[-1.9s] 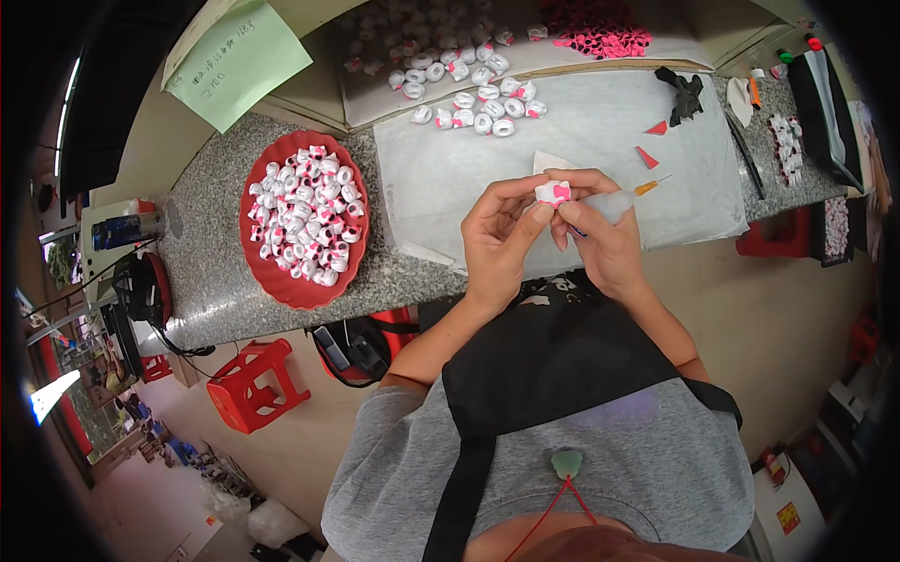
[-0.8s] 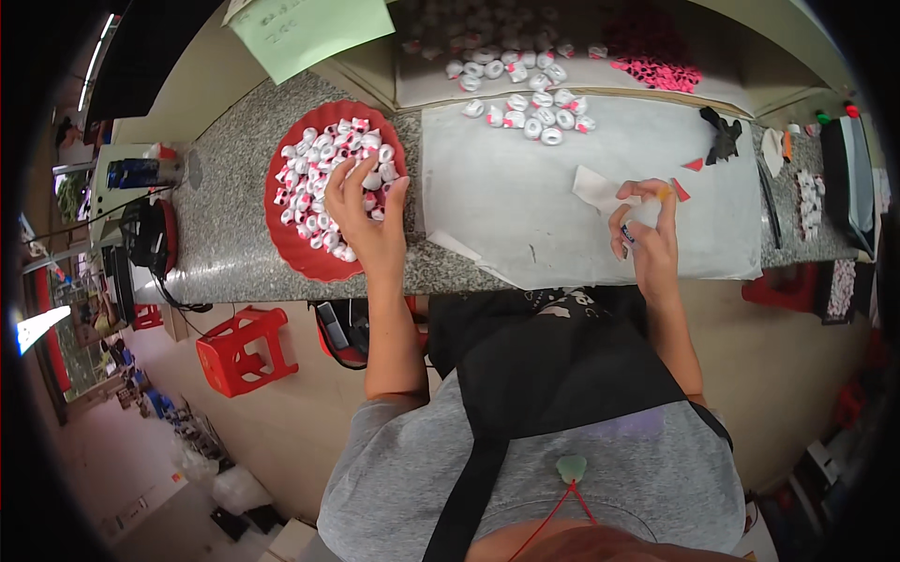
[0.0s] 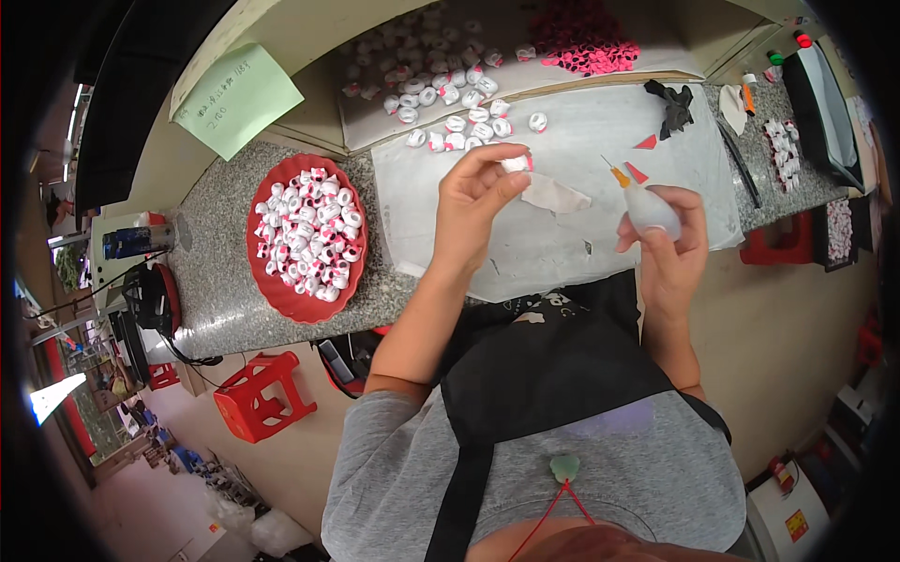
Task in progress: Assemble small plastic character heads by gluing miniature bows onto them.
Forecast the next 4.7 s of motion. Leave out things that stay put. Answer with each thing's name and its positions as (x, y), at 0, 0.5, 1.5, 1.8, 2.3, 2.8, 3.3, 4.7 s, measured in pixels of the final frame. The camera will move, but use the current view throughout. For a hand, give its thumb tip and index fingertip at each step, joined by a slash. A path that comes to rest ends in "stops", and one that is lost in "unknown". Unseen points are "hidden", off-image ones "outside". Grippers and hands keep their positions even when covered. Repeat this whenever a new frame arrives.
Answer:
translucent glue bottle with orange nozzle: (648, 211) (635, 287) (626, 297) (627, 297) (625, 301) (624, 297) (615, 296) (624, 75)
white and pink plastic character head: (516, 163) (521, 208) (523, 211) (529, 212) (528, 213) (537, 216) (534, 217) (449, 186)
left hand: (526, 175)/(519, 147) (524, 228)/(510, 180) (525, 229)/(512, 182) (529, 233)/(517, 183) (532, 232)/(518, 185) (540, 239)/(527, 193) (542, 239)/(533, 198) (457, 202)/(441, 169)
right hand: (641, 229)/(642, 190) (603, 310)/(658, 270) (591, 309)/(646, 288) (592, 309)/(648, 289) (593, 313)/(646, 291) (591, 308)/(646, 287) (583, 310)/(633, 289) (610, 76)/(606, 61)

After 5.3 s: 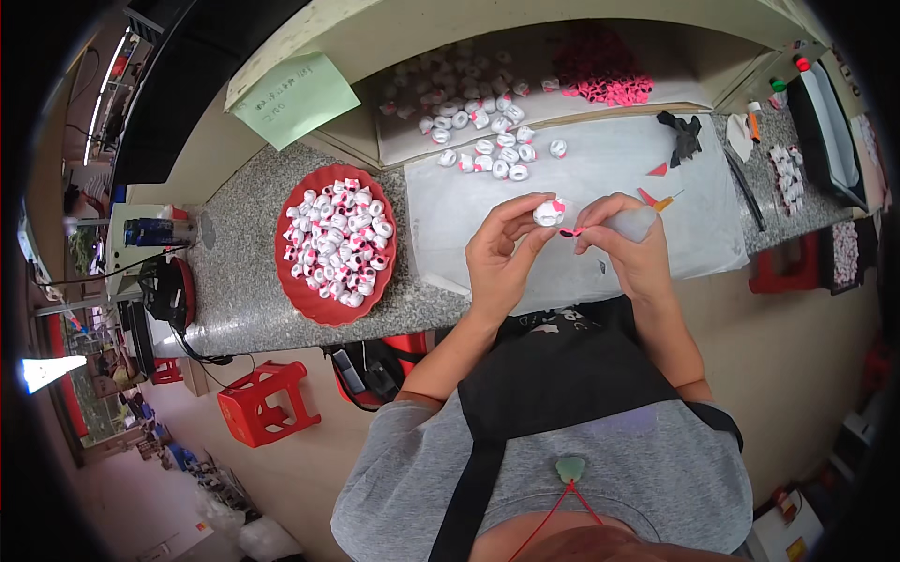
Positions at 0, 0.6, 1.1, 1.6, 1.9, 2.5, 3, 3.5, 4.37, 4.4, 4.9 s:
translucent glue bottle with orange nozzle: (631, 223) (616, 230) (609, 248) (610, 252) (681, 197) (602, 221) (614, 221) (590, 243) (581, 257) (578, 257) (648, 237)
white and pink plastic character head: (548, 212) (556, 226) (564, 252) (564, 250) (539, 224) (519, 228) (513, 231) (537, 240) (529, 255) (522, 254) (376, 254)
miniature pink bow: (570, 232) (566, 227) (572, 254) (572, 251) (546, 224) (526, 227) (518, 231) (543, 239) (532, 257) (525, 256) (373, 259)
white tissue scrap: (578, 220) (578, 220) (578, 220) (578, 220) (578, 220) (558, 235) (567, 224) hidden hidden hidden (573, 234)
left hand: (549, 232)/(539, 196) (556, 245)/(551, 212) (554, 267)/(556, 238) (554, 267)/(554, 237) (534, 238)/(529, 213) (519, 245)/(506, 220) (512, 246)/(505, 221) (534, 256)/(526, 227) (534, 268)/(526, 238) (527, 267)/(520, 238) (384, 265)/(369, 246)
right hand: (590, 231)/(595, 223) (576, 239)/(583, 229) (567, 269)/(567, 234) (567, 269)/(565, 232) (653, 196)/(655, 179) (557, 234)/(560, 218) (595, 222)/(590, 194) (552, 252)/(541, 224) (550, 262)/(539, 236) (549, 263)/(537, 235) (617, 238)/(612, 218)

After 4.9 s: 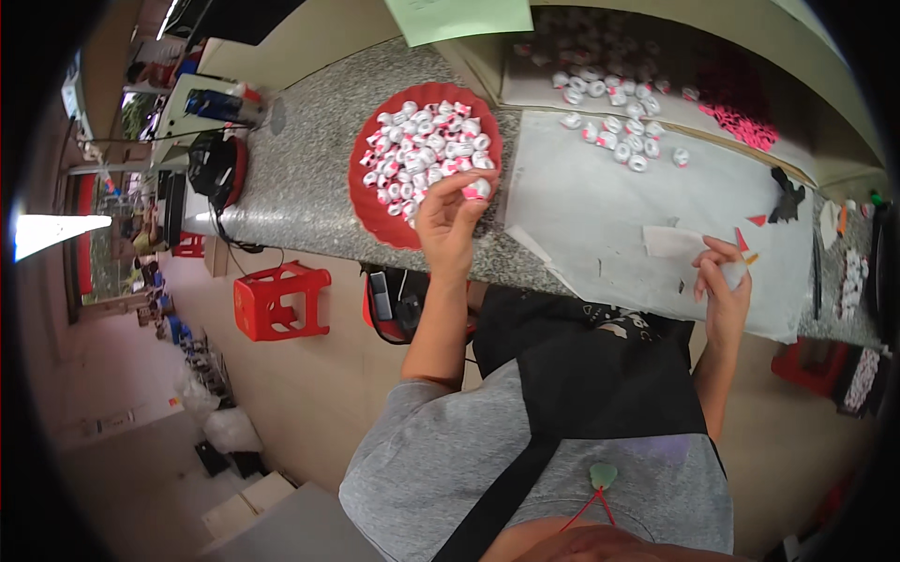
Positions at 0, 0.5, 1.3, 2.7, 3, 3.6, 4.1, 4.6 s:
translucent glue bottle with orange nozzle: (731, 274) (720, 271) (717, 259) (719, 269) (731, 286) (767, 288) (715, 331) (711, 334)
white and pink plastic character head: (477, 188) (484, 193) (525, 511) hidden hidden hidden hidden hidden
white and pink plastic character head: (681, 156) (681, 156) (681, 156) (681, 156) (674, 169) (650, 211) (649, 221) (649, 222)
left hand: (482, 202)/(472, 178) (493, 207)/(482, 180) (526, 531)/(529, 542) (629, 164)/(634, 146) (685, 174)/(691, 166) (645, 230)/(650, 187) (644, 244)/(644, 190) (643, 245)/(645, 190)
right hand: (705, 262)/(705, 241) (694, 261)/(693, 242) (691, 252)/(691, 234) (698, 264)/(698, 244) (721, 294)/(734, 260) (755, 297)/(780, 281) (677, 335)/(732, 329) (675, 341)/(729, 333)

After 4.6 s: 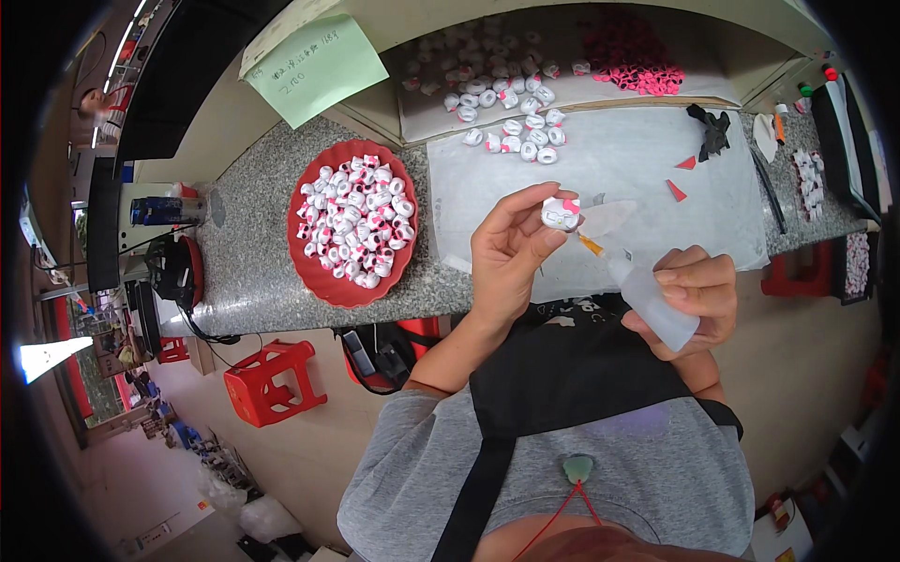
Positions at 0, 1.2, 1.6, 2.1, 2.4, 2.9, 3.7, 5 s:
translucent glue bottle with orange nozzle: (654, 301) (655, 301) (653, 299) (651, 293) (654, 154) (609, 85) (641, 209) (647, 224)
white and pink plastic character head: (561, 212) (563, 217) (571, 222) (564, 217) (492, 192) (490, 197) (565, 199) (589, 220)
miniature pink bow: hidden hidden hidden hidden hidden hidden (599, 204) (589, 226)
left hand: (563, 237)/(550, 183) (567, 243)/(552, 193) (575, 246)/(567, 200) (565, 237)/(561, 196) (501, 213)/(482, 172) (496, 215)/(477, 177) (567, 219)/(552, 177) (585, 236)/(587, 207)
right hand: (619, 320)/(671, 295) (622, 317)/(671, 293) (620, 313)/(670, 290) (612, 306)/(665, 280) (639, 167)/(648, 138) (612, 92)/(610, 75) (605, 210)/(597, 189) (605, 230)/(612, 221)

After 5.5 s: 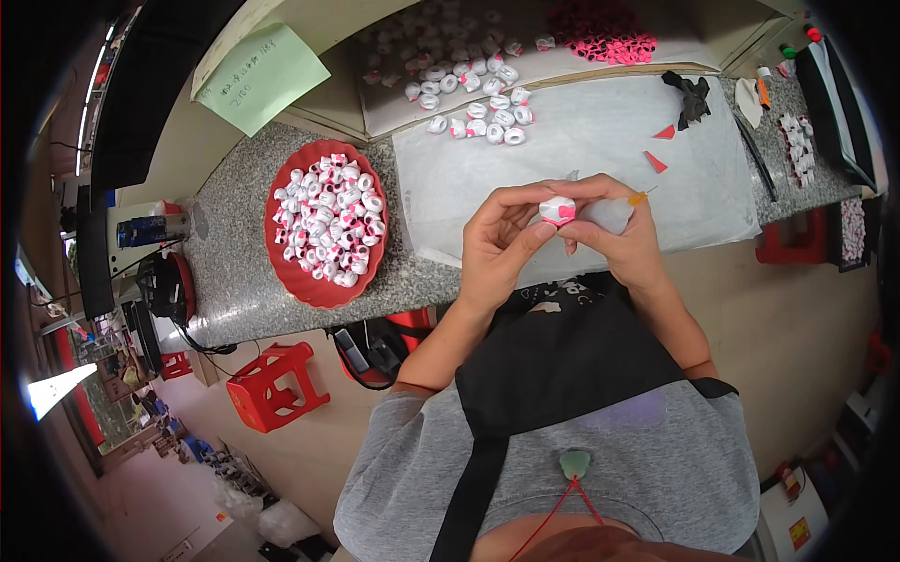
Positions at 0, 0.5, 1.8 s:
left hand: (551, 228)/(545, 189) (555, 239)/(552, 213) (549, 237)/(542, 209)
right hand: (564, 231)/(558, 187) (570, 240)/(565, 206) (568, 237)/(559, 207)

